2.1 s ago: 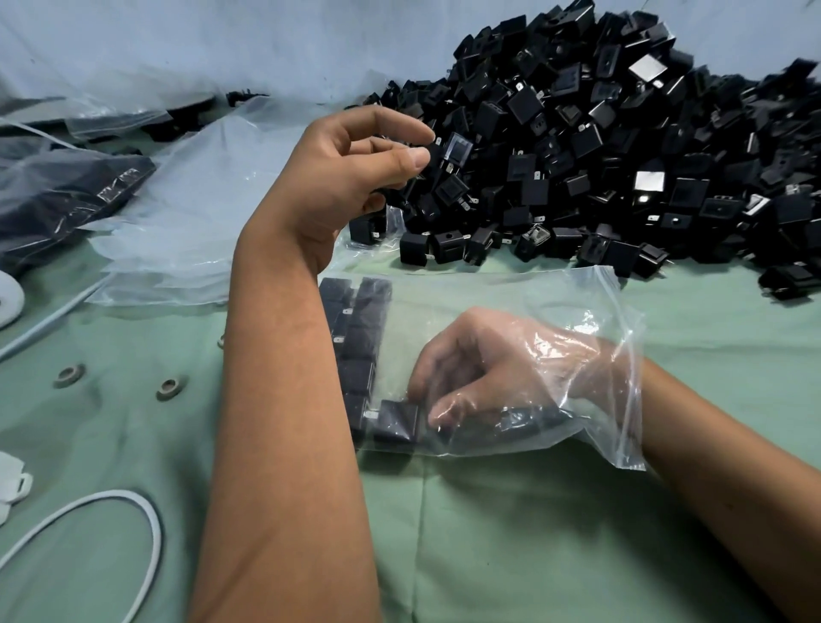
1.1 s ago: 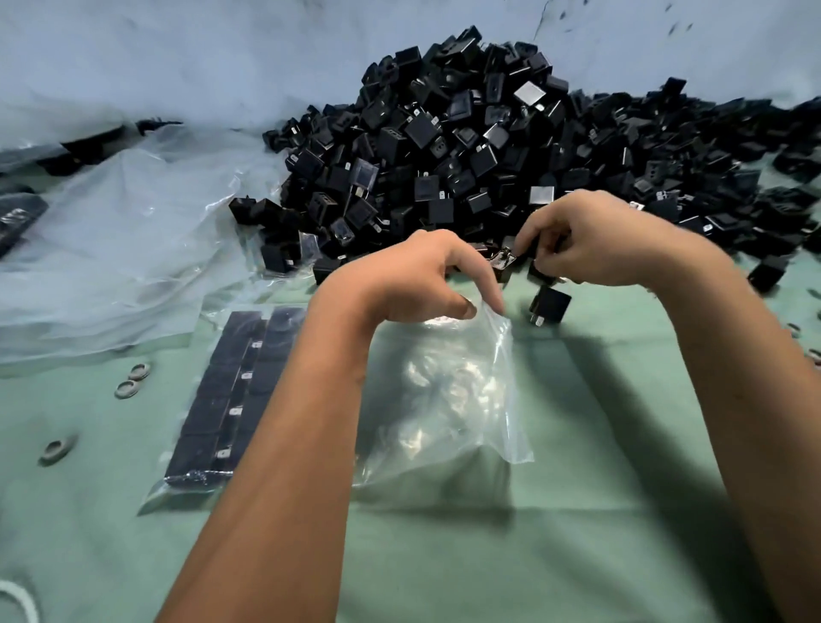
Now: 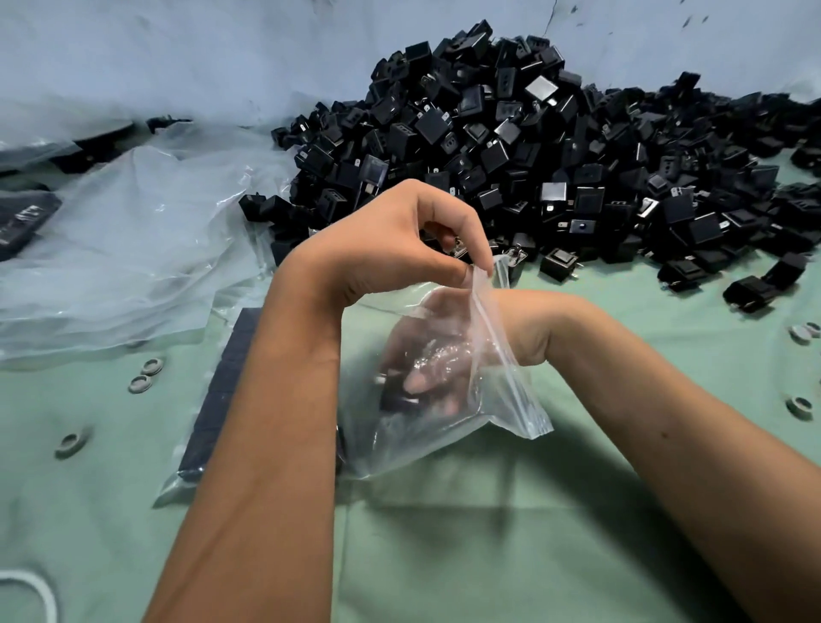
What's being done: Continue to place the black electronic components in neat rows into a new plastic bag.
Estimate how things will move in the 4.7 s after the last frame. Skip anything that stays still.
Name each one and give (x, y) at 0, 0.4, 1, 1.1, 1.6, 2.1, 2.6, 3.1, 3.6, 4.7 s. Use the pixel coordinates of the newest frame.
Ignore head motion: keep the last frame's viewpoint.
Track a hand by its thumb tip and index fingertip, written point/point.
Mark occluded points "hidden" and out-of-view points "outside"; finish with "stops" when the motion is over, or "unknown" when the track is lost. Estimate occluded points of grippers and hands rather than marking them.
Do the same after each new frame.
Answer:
black plug-in charger: (400, 392) (345, 401) (316, 413) (320, 402) stops
black plug-in charger: (558, 265) (558, 265) (558, 265) (558, 265) (558, 265) (534, 295) (542, 321) (499, 349) (408, 383) (341, 356)
left hand: (468, 284)/(483, 273) (432, 191)/(432, 187) (268, 103)/(286, 120) (284, 111)/(295, 126) (455, 267)/(492, 256) (479, 287)/(498, 274) (460, 281)/(474, 270) (464, 280)/(475, 272) (471, 262)/(488, 248) (235, 227)/(247, 215)
right hand: (416, 382)/(396, 373) (350, 381)/(359, 383) (344, 398)/(334, 392) (364, 398)/(345, 387) (554, 238)/(566, 243) (538, 304)/(513, 292) (540, 316)/(507, 311) (497, 346)/(472, 344) (437, 394)/(396, 370) (353, 355)/(338, 337)

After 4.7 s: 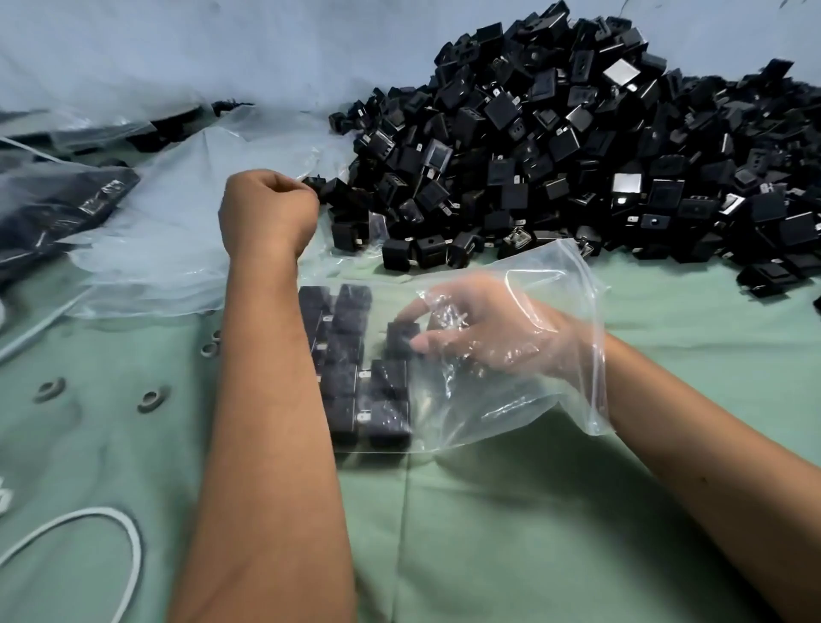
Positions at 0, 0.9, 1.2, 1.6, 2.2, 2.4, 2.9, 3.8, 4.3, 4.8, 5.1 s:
clear zip bag with rows of chargers: (417, 362) (429, 358) (434, 358) (431, 359) (426, 359) (430, 360) (415, 371) (437, 368) (446, 361) (431, 356) (431, 356)
black plug-in charger: hidden hidden hidden hidden hidden hidden (630, 251) (567, 320) (486, 334) (417, 322) (416, 315)
left hand: (303, 206)/(315, 195) (371, 263)/(341, 187) (375, 256)/(353, 156) (382, 250)/(366, 197) (435, 171)/(409, 158) (511, 172)/(479, 163) (583, 258)/(595, 204) (551, 285)/(568, 276) (553, 270)/(576, 264) (516, 230)/(520, 219) (353, 216)/(364, 217)
right hand: (413, 338)/(398, 319) (582, 318)/(584, 318) (599, 310)/(608, 297) (594, 313)/(592, 301) (590, 308)/(586, 300) (594, 298)/(587, 285) (628, 250)/(622, 244) (557, 352)/(543, 306) (496, 355)/(490, 334) (421, 325)/(414, 314) (416, 321)/(414, 314)

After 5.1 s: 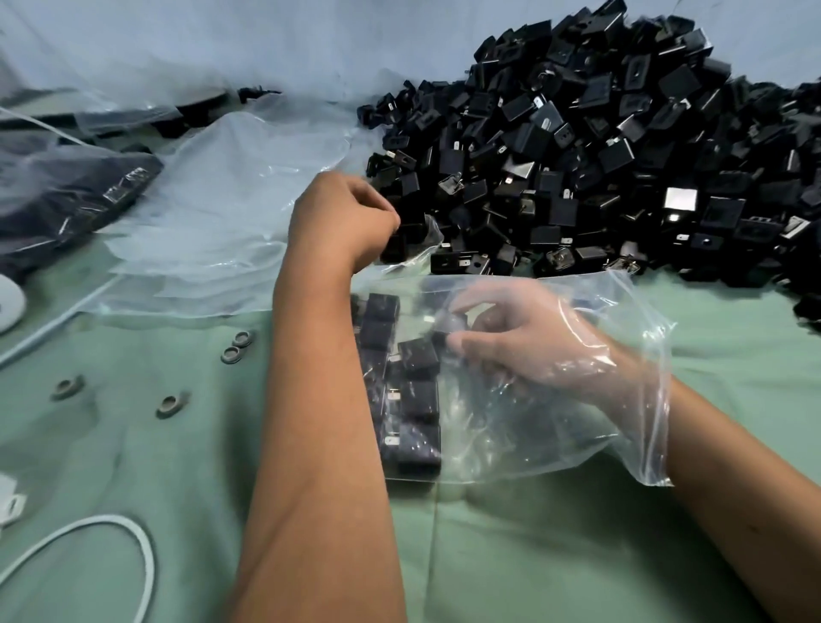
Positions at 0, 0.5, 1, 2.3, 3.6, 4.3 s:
clear zip bag with rows of chargers: (462, 375) (462, 375) (462, 375) (473, 388) (463, 383) (456, 375)
black plug-in charger: (449, 331) (426, 336) (419, 335) stops
black plug-in charger: hidden hidden hidden (643, 295) (473, 359) (465, 338)
left hand: (387, 221)/(399, 223) (404, 220)/(404, 226) (376, 268)/(398, 270) (599, 302)/(640, 292) (595, 269)/(607, 256) (428, 274)/(424, 287)
right hand: (449, 338)/(448, 331) (439, 328)/(425, 329) (441, 339)/(420, 305) (621, 291)/(645, 276) (470, 347)/(474, 323) (450, 340)/(470, 325)

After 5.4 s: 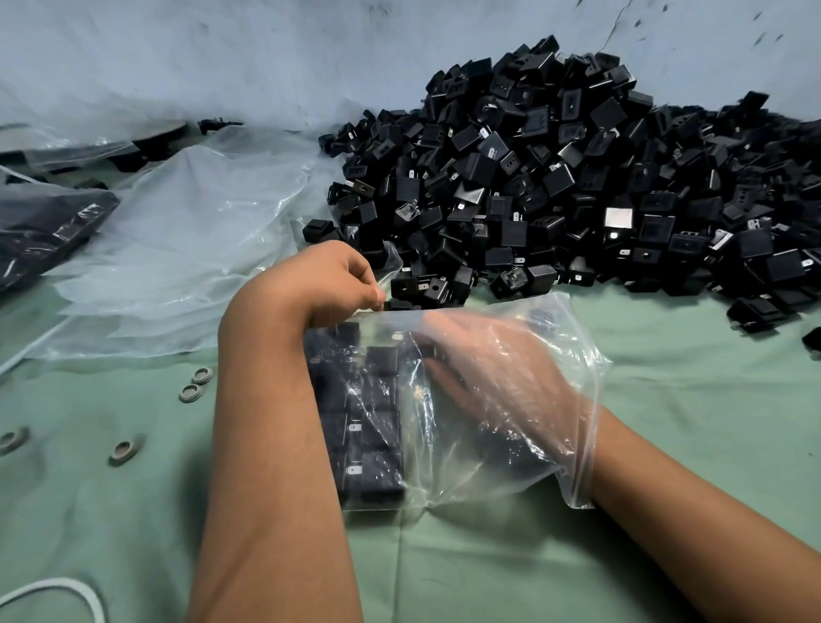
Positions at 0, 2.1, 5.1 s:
left hand: (385, 296)/(377, 311) (384, 298)/(383, 320) (372, 344)/(367, 298)
right hand: (422, 344)/(414, 329) (421, 328)/(400, 314) unknown

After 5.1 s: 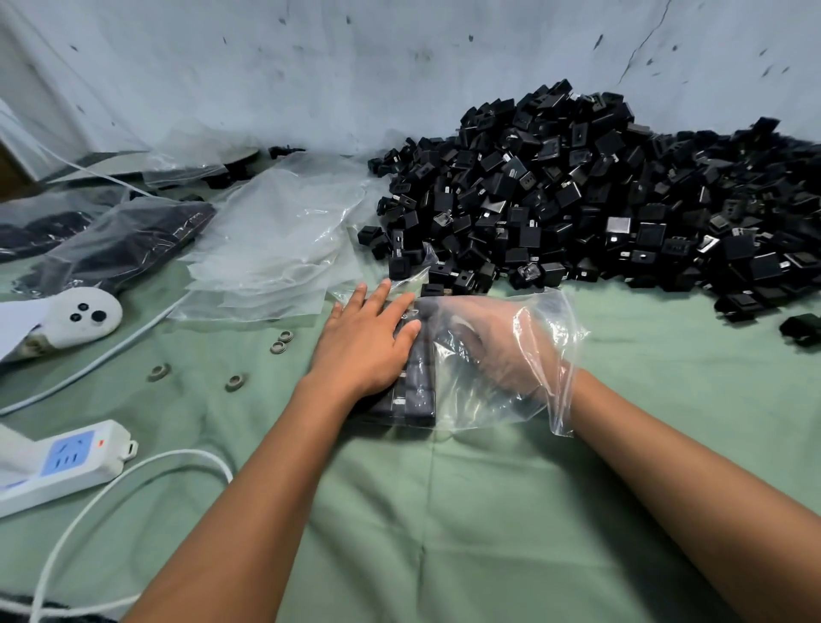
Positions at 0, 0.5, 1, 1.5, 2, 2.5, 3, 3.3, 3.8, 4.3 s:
black plug-in charger: hidden hidden (597, 296) (595, 302) (563, 373) (513, 329) (518, 363) (489, 340) (464, 402) (465, 411)
left hand: (414, 317)/(410, 284) (444, 314)/(423, 274) (448, 320)/(429, 279) (458, 325)/(444, 284) (455, 324)/(443, 285) (451, 322)/(444, 286) (453, 323)/(443, 286) (452, 322)/(445, 285) (445, 320)/(444, 285) (445, 318)/(444, 285)

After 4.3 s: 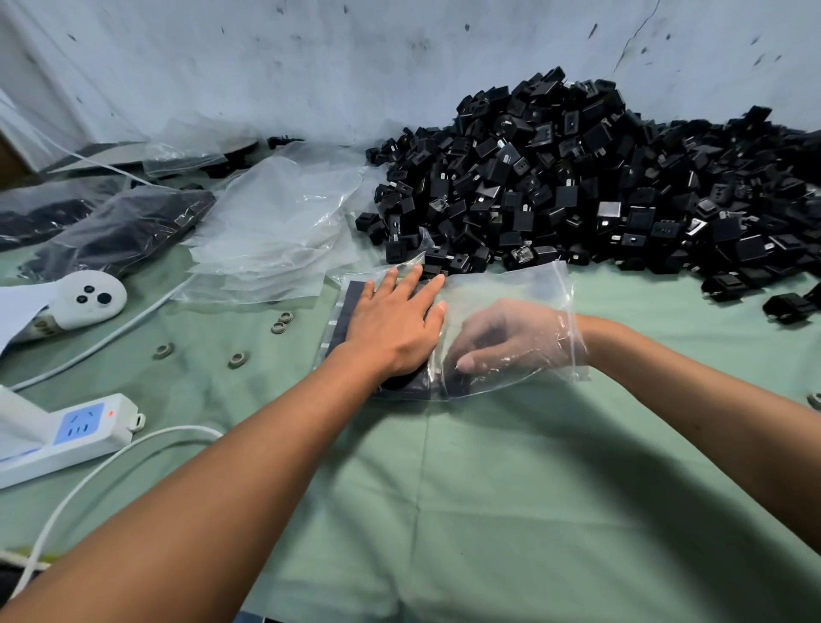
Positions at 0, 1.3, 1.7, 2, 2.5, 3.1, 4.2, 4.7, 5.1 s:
black plug-in charger: hidden hidden hidden hidden hidden hidden (587, 295) (534, 344) (483, 349)
left hand: (440, 298)/(439, 267) (458, 314)/(445, 278) (458, 315)/(446, 277) (428, 271)/(431, 262) (438, 307)/(437, 280) (455, 306)/(445, 280) (462, 317)/(446, 278) stops
right hand: (453, 364)/(448, 366) (468, 383)/(477, 378) (472, 364)/(463, 369) (470, 368)/(460, 366) (461, 361)/(460, 368) (465, 372)/(455, 372) (583, 282)/(582, 274) (545, 332)/(521, 319) (490, 363)/(488, 339)

